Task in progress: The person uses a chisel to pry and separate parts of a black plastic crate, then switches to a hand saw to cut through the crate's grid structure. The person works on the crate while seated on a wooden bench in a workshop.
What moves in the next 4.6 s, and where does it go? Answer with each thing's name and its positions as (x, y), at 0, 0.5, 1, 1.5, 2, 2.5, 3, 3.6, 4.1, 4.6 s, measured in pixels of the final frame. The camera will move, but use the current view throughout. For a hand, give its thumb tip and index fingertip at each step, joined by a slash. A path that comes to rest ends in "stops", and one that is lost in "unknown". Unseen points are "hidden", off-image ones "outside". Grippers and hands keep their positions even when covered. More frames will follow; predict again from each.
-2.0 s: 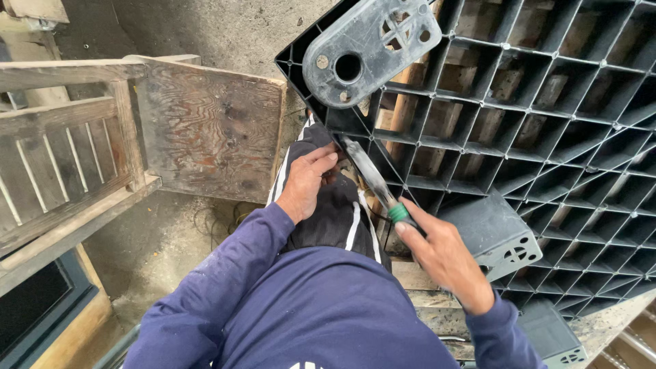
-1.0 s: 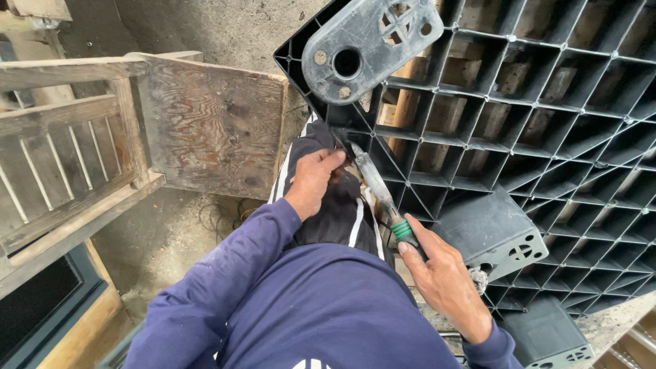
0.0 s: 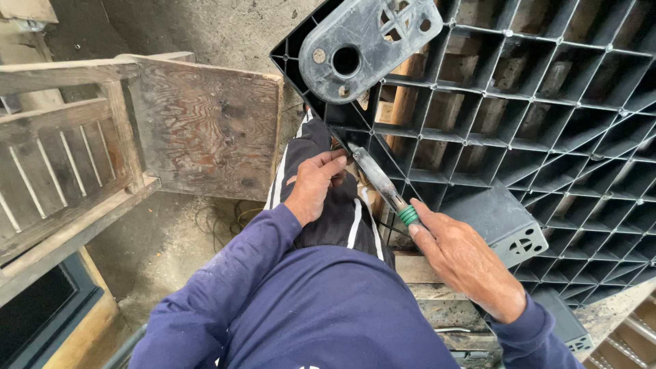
green-handled soldering iron with flat metal blade: (391, 195) (390, 185) (387, 177) (397, 195) (479, 116) (433, 141) (424, 133) (423, 143) (414, 147) (407, 155)
left hand: (343, 161)/(348, 155) (341, 157)/(348, 153) (325, 156)/(334, 152) (328, 166)/(328, 172) (464, 193)/(448, 164) (393, 175)/(383, 140) (396, 141)/(399, 101) (402, 142)/(401, 105) (396, 147)/(394, 115) (393, 158)/(379, 130)
right hand: (413, 228)/(415, 200) (417, 220)/(415, 186) (409, 218)/(409, 183) (419, 237)/(421, 212) (404, 189)/(443, 169) (407, 199)/(398, 193) (415, 173)/(398, 161) (414, 206)/(404, 192) (404, 190)/(399, 182) (402, 189)/(395, 184)

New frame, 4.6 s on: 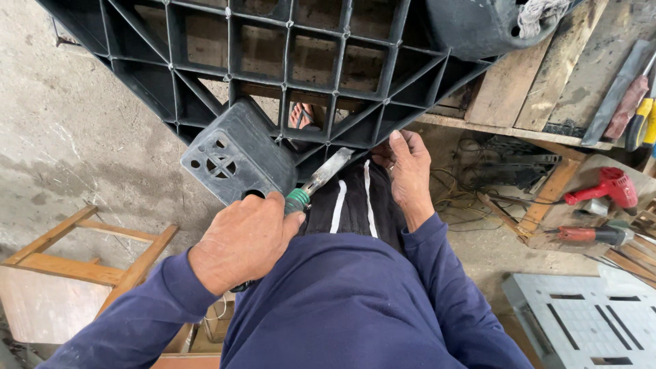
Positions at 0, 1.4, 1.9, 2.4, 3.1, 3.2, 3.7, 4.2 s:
green-handled soldering iron with flat metal blade: (313, 184) (315, 179) (315, 182) (313, 185) (313, 182) (313, 180) (313, 175) (313, 171)
left hand: (300, 219)/(272, 219) (301, 216)/(276, 213) (303, 216)/(276, 216) (302, 220)/(275, 215) (301, 217)/(273, 214) (302, 216)/(273, 212) (301, 213)/(272, 210) (297, 206)/(276, 203)
right hand: (396, 134)/(391, 134) (393, 135)/(386, 138) (392, 136)/(385, 139) (392, 137)/(386, 139) (391, 136)/(385, 138) (391, 138)/(383, 141) (362, 169)/(355, 161) (363, 169)/(354, 160)

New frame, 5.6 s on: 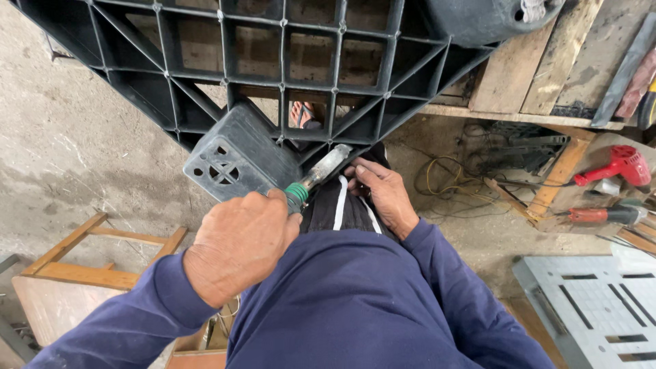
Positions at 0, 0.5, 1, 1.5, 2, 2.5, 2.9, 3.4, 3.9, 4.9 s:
left hand: (299, 217)/(272, 212) (287, 221)/(278, 212) (287, 210)/(262, 208) (293, 217)/(274, 218) (302, 220)/(277, 221) (291, 216)/(274, 211) (289, 204)/(258, 211) (293, 207)/(259, 215) (298, 209)/(264, 219) (301, 214)/(269, 221)

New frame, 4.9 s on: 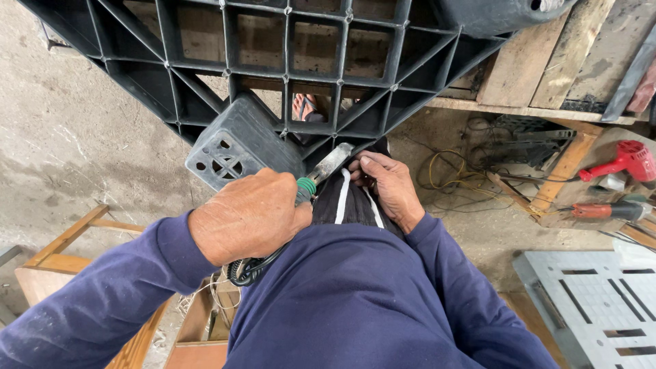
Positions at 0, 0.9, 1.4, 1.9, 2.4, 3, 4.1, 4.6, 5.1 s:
left hand: (303, 210)/(270, 217) (282, 219)/(280, 214) (297, 208)/(262, 217) (300, 208)/(266, 216) (293, 215)/(272, 216) (304, 195)/(294, 228) (279, 177)/(296, 211) (289, 186)/(292, 218) (301, 223)/(270, 205)

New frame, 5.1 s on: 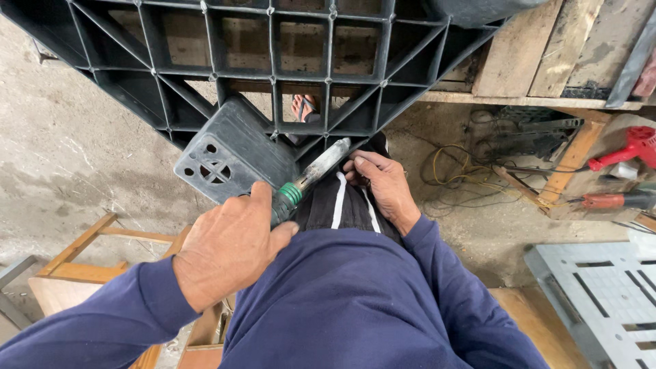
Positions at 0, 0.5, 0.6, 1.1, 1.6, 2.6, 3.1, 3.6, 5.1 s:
green-handled soldering iron with flat metal blade: (303, 181) (310, 184) (311, 181) (310, 170) (305, 169) (306, 161) (305, 167) (305, 167) (310, 163)
left hand: (288, 228)/(258, 211) (284, 230)/(265, 207) (286, 230)/(271, 211) (268, 216)/(278, 198) (270, 211)/(274, 196) (259, 197)/(267, 180) (278, 211)/(277, 201) (269, 215)/(272, 205) (276, 221)/(278, 204)

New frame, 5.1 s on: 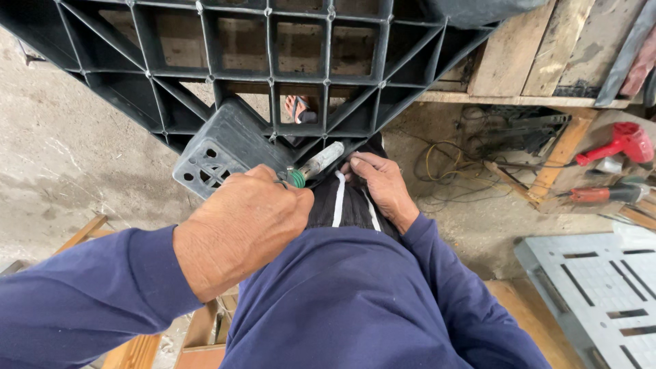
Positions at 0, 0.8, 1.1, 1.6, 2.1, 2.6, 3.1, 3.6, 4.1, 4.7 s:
green-handled soldering iron with flat metal blade: (306, 170) (265, 211) (311, 170) (345, 216) (303, 222) (292, 213) (291, 210) (293, 216) (297, 214) (300, 214)
left hand: (273, 227)/(275, 211) (261, 300)/(230, 278) (370, 258)/(308, 231) (298, 228)/(304, 219) (300, 214)/(302, 206) (297, 208)/(301, 198) (294, 205)/(299, 202) (296, 203)/(302, 198) (296, 200)/(301, 193) (297, 198)/(302, 192)
right hand: (356, 161)/(346, 162) (361, 220)/(346, 219) (337, 218)/(322, 197) (393, 231)/(360, 199) (327, 227)/(302, 201) (311, 220)/(289, 190) (315, 216)/(287, 190) (320, 224)/(289, 200) (323, 220)/(292, 194) (330, 223)/(295, 197)

